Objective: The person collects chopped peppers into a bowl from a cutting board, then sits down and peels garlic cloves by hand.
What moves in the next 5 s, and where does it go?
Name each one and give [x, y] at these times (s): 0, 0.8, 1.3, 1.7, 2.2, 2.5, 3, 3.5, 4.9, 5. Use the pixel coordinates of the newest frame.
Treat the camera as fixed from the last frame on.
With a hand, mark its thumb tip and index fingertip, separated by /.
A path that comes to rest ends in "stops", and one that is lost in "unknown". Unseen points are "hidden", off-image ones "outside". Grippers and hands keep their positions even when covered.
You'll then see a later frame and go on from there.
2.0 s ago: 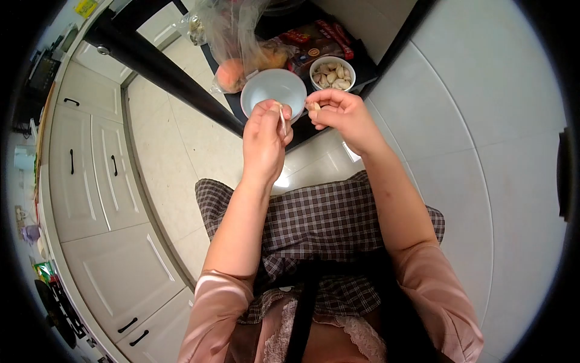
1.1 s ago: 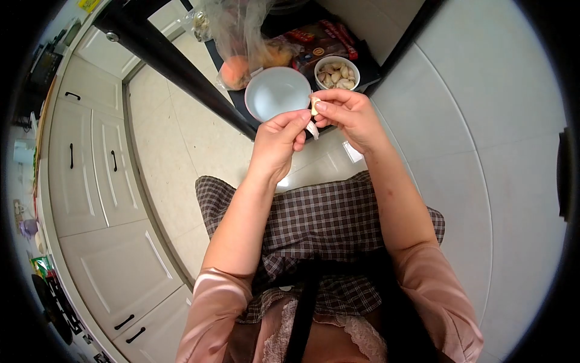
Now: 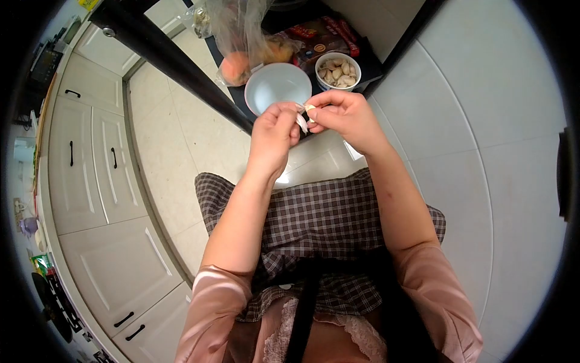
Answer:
garlic clove: [310, 112] [317, 97] [307, 108] [303, 111] [308, 104] [309, 101] [314, 96] [311, 103] stops
papery garlic skins: [302, 123] [311, 126] [312, 134] [302, 136] [302, 123] [306, 120] [313, 123] [310, 130] [296, 117] [297, 116]
left hand: [293, 105]/[299, 110] [301, 112]/[305, 114] [304, 114]/[308, 119] [297, 117]/[299, 120] [295, 108]/[297, 109] [294, 110]/[297, 110] [300, 107]/[306, 104] [306, 110]/[310, 112] [284, 101]/[288, 99] [281, 100]/[286, 98]
right hand: [313, 110]/[308, 107] [320, 100]/[316, 93] [312, 108]/[307, 102] [304, 117]/[301, 109] [309, 105]/[306, 100] [311, 102]/[308, 98] [322, 96]/[314, 88] [316, 104]/[311, 93] [324, 92]/[315, 100] [325, 93]/[317, 100]

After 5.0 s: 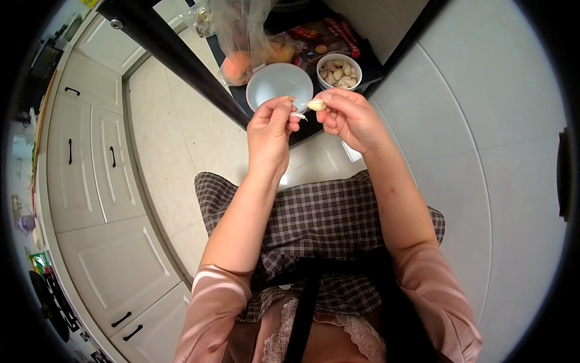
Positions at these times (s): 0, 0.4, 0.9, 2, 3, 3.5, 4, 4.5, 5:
garlic clove: [316, 105] [316, 106] [312, 104] [313, 101] [313, 107] [309, 116] [307, 108] [310, 108] [300, 113]
papery garlic skins: [299, 116] [317, 128] [308, 137] [298, 133] [305, 132] [303, 138] [301, 132] [307, 128] [300, 131]
left hand: [284, 100]/[289, 98] [309, 112]/[315, 107] [306, 109]/[310, 112] [278, 101]/[289, 109] [307, 110]/[308, 110] [304, 116]/[306, 118] [297, 114]/[300, 113] [303, 112]/[304, 112] [295, 115]/[297, 114]
right hand: [327, 93]/[319, 100] [327, 90]/[319, 98] [317, 101]/[314, 98] [312, 112]/[309, 95] [318, 117]/[310, 97] [317, 122]/[309, 108] [314, 120]/[306, 100] [317, 114]/[309, 99] [312, 119]/[304, 104]

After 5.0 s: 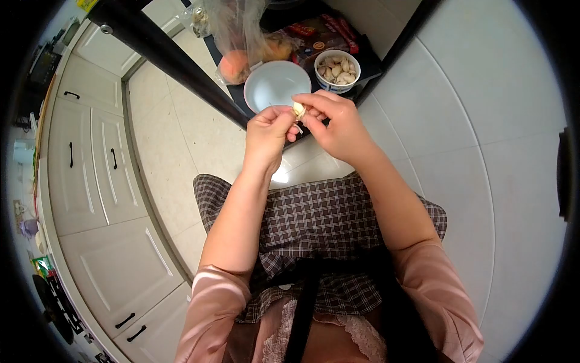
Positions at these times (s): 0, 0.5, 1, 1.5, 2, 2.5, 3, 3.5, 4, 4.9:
garlic clove: [298, 110] [264, 98] stops
garlic clove: hidden hidden hidden hidden [300, 102] [295, 97] [294, 104] [288, 111] [298, 100] [306, 90]
papery garlic skins: [298, 129] [289, 132] [289, 134] [284, 136] [282, 136] hidden hidden hidden [271, 120] hidden
left hand: [293, 112]/[295, 111] [280, 108]/[282, 119] [285, 113]/[292, 114] [276, 110]/[285, 119] [284, 110]/[285, 122] [280, 107]/[279, 108] [289, 106]/[291, 105] [283, 109]/[287, 110] [293, 107]/[293, 105] [282, 104]/[286, 106]
right hand: [310, 116]/[301, 101] [301, 100]/[300, 86] [345, 71]/[348, 63] [332, 62]/[339, 61] [307, 92]/[312, 97] [298, 103]/[297, 93] [302, 107]/[299, 97] [298, 113]/[296, 108] [307, 103]/[304, 96] [315, 91]/[306, 84]

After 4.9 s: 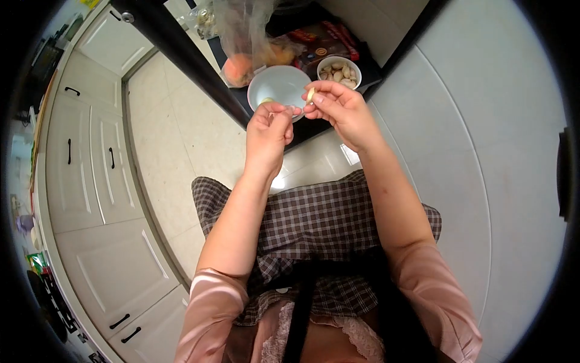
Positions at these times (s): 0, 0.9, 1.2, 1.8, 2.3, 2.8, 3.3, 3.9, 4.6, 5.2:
garlic clove: [310, 94] [299, 112] [299, 109] [302, 102] [303, 103] [305, 102] [299, 110] [304, 105] [302, 105] [301, 110]
left hand: [286, 107]/[290, 109] [292, 108]/[293, 107] [293, 109]/[293, 108] [292, 109]/[295, 111] [287, 113]/[290, 108] [297, 112]/[298, 111] [293, 120]/[292, 120] [289, 111]/[289, 110] [292, 113]/[291, 111] [288, 110]/[291, 111]
right hand: [318, 95]/[310, 89] [304, 112]/[296, 103] [305, 110]/[296, 101] [304, 110]/[298, 98] [307, 106]/[303, 93] [308, 107]/[306, 95] [302, 113]/[299, 103] [307, 111]/[305, 104] [308, 105]/[305, 97] [308, 107]/[300, 104]

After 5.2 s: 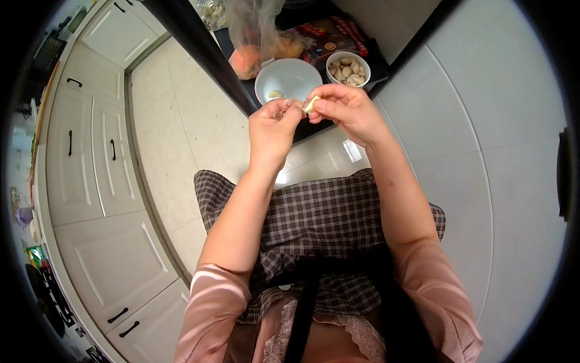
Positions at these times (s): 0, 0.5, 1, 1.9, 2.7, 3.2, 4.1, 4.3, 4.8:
garlic clove: [311, 104] [312, 102] [314, 104] [313, 123] [308, 106] [312, 105] [311, 103] [310, 103] [317, 88]
papery garlic skins: [281, 114] [283, 116] [284, 103] [275, 109] [294, 108] [289, 116] [285, 117] [286, 116] [285, 112]
right hand: [318, 101]/[310, 98] [309, 108]/[303, 100] [317, 110]/[307, 96] [319, 121]/[308, 109] [309, 112]/[309, 107] [314, 108]/[314, 105] [315, 105]/[315, 103] [313, 105]/[313, 103] [324, 89]/[317, 82]

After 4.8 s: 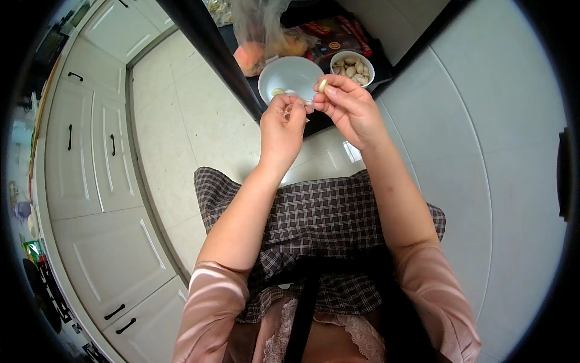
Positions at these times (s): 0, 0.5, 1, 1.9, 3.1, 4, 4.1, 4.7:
garlic clove: [322, 86] [312, 93] [313, 95] [339, 83] [327, 85] [275, 82] stops
papery garlic skins: [288, 111] [285, 104] [291, 106] hidden hidden hidden hidden [294, 140]
left hand: [302, 102]/[303, 103] [301, 93]/[306, 89] [307, 95]/[306, 93] [297, 77]/[294, 73] [301, 82]/[303, 86] [299, 126]/[308, 120] [299, 125]/[308, 120] [292, 117]/[305, 118]
right hand: [329, 88]/[322, 80] [313, 99]/[308, 87] [315, 101]/[312, 87] [339, 85]/[332, 81] [336, 88]/[325, 78] [301, 95]/[299, 87] [302, 98]/[300, 90] [292, 121]/[292, 115]

